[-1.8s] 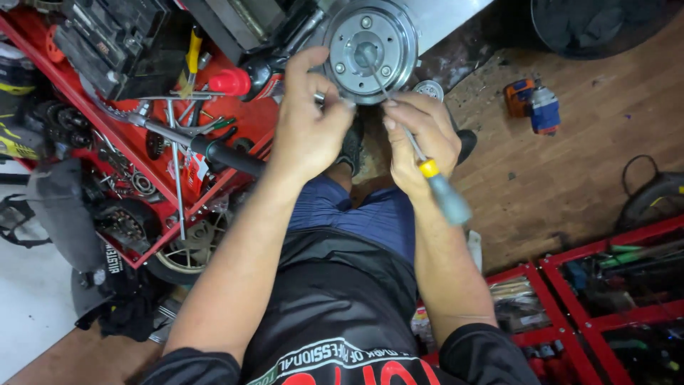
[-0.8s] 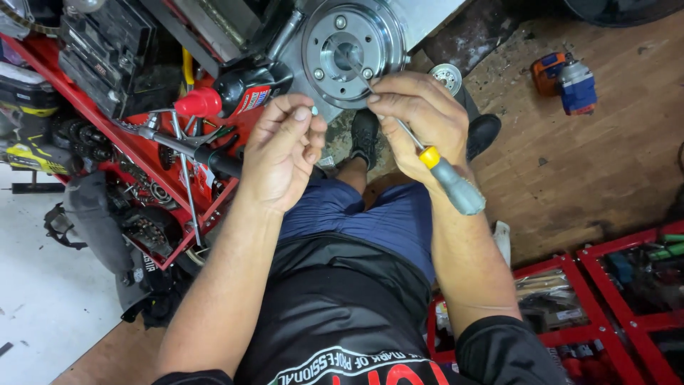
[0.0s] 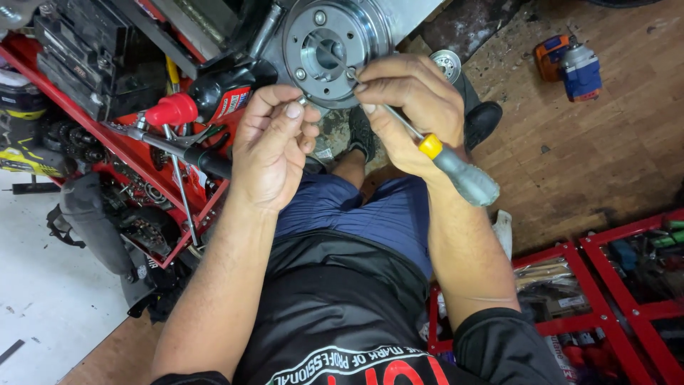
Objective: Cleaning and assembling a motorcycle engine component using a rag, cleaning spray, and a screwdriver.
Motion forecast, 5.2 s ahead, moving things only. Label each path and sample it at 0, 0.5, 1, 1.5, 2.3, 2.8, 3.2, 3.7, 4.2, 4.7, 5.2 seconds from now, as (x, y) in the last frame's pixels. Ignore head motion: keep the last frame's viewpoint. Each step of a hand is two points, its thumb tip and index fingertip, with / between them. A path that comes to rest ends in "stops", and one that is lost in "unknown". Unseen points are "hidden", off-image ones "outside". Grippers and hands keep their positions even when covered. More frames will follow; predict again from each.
screwdriver with grey and yellow handle: (429, 144) (419, 149) (427, 142) (453, 117) (434, 145) (439, 165) (472, 178) outside outside outside outside
small steel roller: (302, 101) (305, 94) (305, 94) (304, 93) (287, 100) (330, 130) (358, 149) (386, 168) (410, 112) stops
left hand: (298, 108)/(295, 96) (304, 103)/(298, 89) (302, 101)/(299, 89) (301, 100)/(298, 88) (283, 103)/(280, 87) (304, 103)/(301, 88) (302, 101)/(303, 88) (381, 169)/(385, 165) (406, 114)/(410, 111) (411, 119)/(410, 115) (406, 107)/(410, 108)
right hand: (364, 100)/(359, 98) (361, 101)/(354, 96) (366, 98)/(359, 91) (374, 82)/(369, 84) (390, 101)/(368, 89) (383, 119)/(371, 109) (418, 124)/(410, 112) outside outside outside outside

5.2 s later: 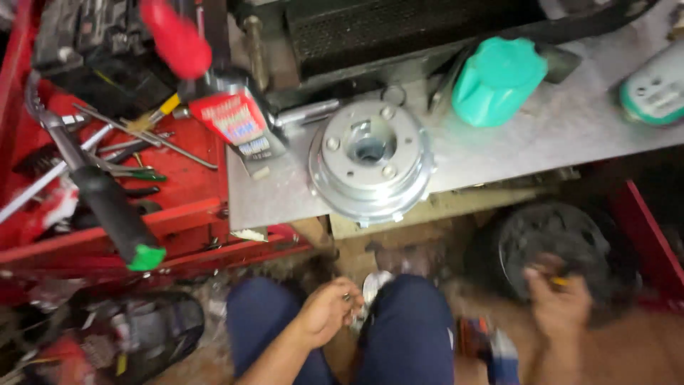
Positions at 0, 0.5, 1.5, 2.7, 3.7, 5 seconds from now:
screwdriver with grey and yellow handle: (559, 281) (482, 330) (429, 174) (489, 122) (538, 76) outside
small steel roller: (347, 298) (432, 302) hidden hidden hidden hidden
left hand: (350, 291)/(353, 294) (424, 303)/(426, 297) (382, 141)/(381, 151) (303, 180)/(315, 182) (305, 183)/(313, 185) (337, 151)/(349, 152)
right hand: (525, 271)/(540, 280) (410, 317)/(424, 312) (377, 147)/(396, 163) (379, 65)/(385, 76) (423, 97)/(436, 93) (479, 134)/(467, 126)

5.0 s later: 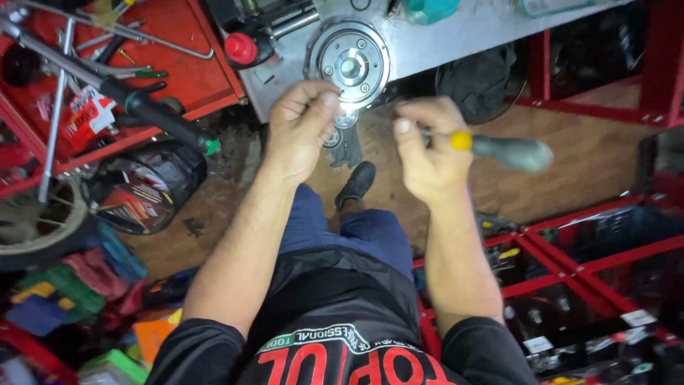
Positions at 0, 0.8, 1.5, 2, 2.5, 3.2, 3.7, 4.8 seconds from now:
screwdriver with grey and yellow handle: (460, 141) (368, 159) (319, 120) (338, 153) (345, 151) (355, 147) (351, 150) (331, 136)
tiny dark spring pin: hidden hidden (379, 134) hidden hidden hidden hidden (386, 145)
left hand: (331, 94)/(336, 89) (382, 175)/(358, 171) (343, 126)/(318, 109) (360, 159)/(347, 142) (337, 156)/(323, 131) (289, 84)/(292, 65) (319, 129)/(310, 111) (348, 124)/(343, 122)
right hand: (400, 118)/(397, 110) (366, 172)/(368, 173) (381, 137)/(380, 133) (392, 159)/(400, 167) (351, 168)/(354, 170) (358, 179)/(359, 188) (352, 182)/(351, 183) (390, 149)/(390, 137)

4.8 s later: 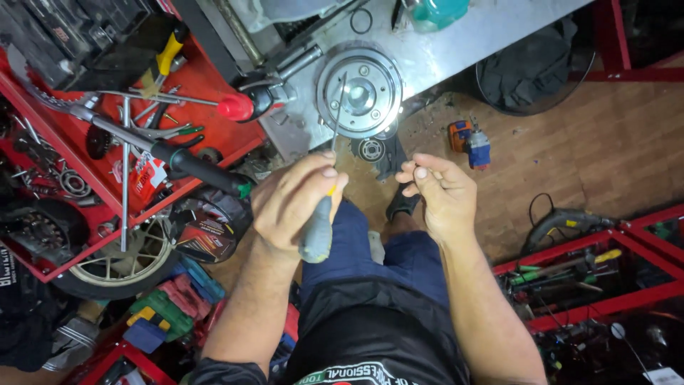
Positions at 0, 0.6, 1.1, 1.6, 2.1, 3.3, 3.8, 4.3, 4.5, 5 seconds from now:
screwdriver with grey and yellow handle: (328, 187) (353, 184) (329, 179) (296, 175) (286, 175) (286, 169) (288, 167) (287, 167) (288, 166) (270, 185)
tiny dark spring pin: (414, 167) (405, 156) (380, 96) (354, 86) (354, 84) (352, 85) (351, 87) (350, 88) (349, 86) hidden
left hand: (346, 170)/(339, 171) (364, 184)/(373, 182) (335, 174)/(345, 172) (296, 181)/(311, 175) (286, 176)/(299, 173) (285, 169)/(299, 171) (287, 168)/(300, 168) (289, 166)/(299, 164) (290, 165)/(298, 164) (274, 179)/(284, 183)
right hand: (419, 170)/(417, 157) (408, 159)/(412, 153) (387, 98)/(384, 93) (363, 89)/(360, 84) (359, 88)/(360, 82) (362, 89)/(358, 80) (358, 93)/(358, 85) (356, 95)/(356, 87) (354, 92)/(356, 84) (354, 88)/(358, 83)

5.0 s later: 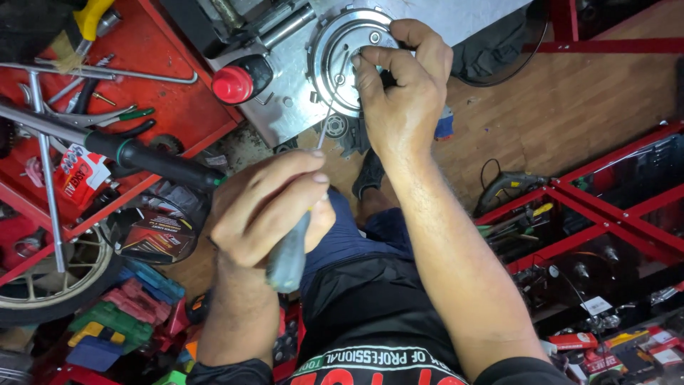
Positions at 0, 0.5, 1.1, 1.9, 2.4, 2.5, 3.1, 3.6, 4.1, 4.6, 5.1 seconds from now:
screwdriver with grey and yellow handle: (308, 187) (277, 233) (455, 254) (440, 180) (432, 171) (437, 166) (449, 161) (466, 146) (453, 156) stops
small steel roller: (286, 102) (286, 102) (286, 102) (340, 86) (341, 83) (336, 83) (324, 83) (321, 85) (320, 84) (339, 65) (352, 51)
left hand: (314, 179)/(323, 183) (293, 221)/(284, 217) (309, 138)/(300, 122) (358, 92)/(350, 85) (359, 86)/(349, 76) (354, 88)/(343, 77) (346, 86)/(334, 73) (345, 83)/(329, 74) (344, 82)/(329, 72) (365, 63)/(354, 56) (380, 46)/(370, 41)
right hand: (362, 60)/(366, 54) (386, 76)/(385, 60) (407, 181)/(398, 170) (397, 101)/(397, 108) (394, 87)/(391, 98) (397, 86)/(395, 103) (404, 81)/(402, 101) (413, 73)/(408, 86) (401, 79)/(401, 96) (402, 79)/(400, 100) (418, 77)/(401, 97)

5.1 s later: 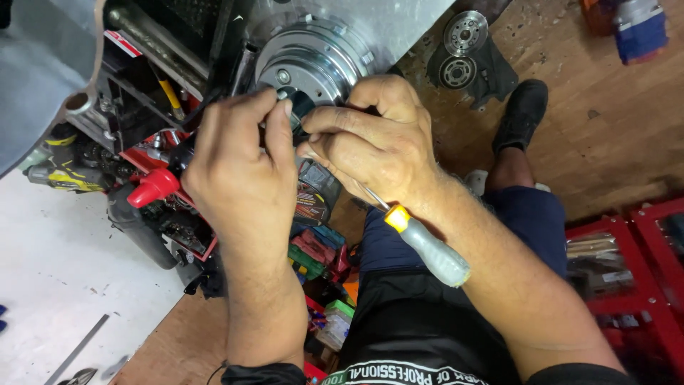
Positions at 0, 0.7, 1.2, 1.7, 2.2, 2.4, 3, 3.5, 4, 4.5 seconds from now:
screwdriver with grey and yellow handle: (397, 217) (380, 200) (374, 196) (381, 202) (445, 241) (465, 283) (375, 307) (424, 293) (386, 274) (390, 168)
round steel flywheel rotor: (308, 80) (308, 80) (308, 80) (308, 80) (308, 80) (308, 80) (308, 80) (308, 80) (306, 113) (314, 82)
left hand: (281, 97)/(270, 95) (279, 90)/(265, 96) (271, 90)/(266, 88) (274, 93)/(259, 92) (279, 111)/(258, 97) (268, 156)/(254, 133) (296, 144)/(279, 125) (278, 184)/(269, 168) (277, 195)/(279, 168) (291, 200)/(282, 186)
right hand: (303, 141)/(324, 148) (312, 129)/(332, 140) (307, 132)/(328, 139) (300, 155)/(331, 149) (339, 185)/(345, 171) (369, 194)/(363, 169) (341, 225)/(340, 199) (360, 221)/(361, 184) (324, 216)/(352, 183) (321, 95)/(328, 68)

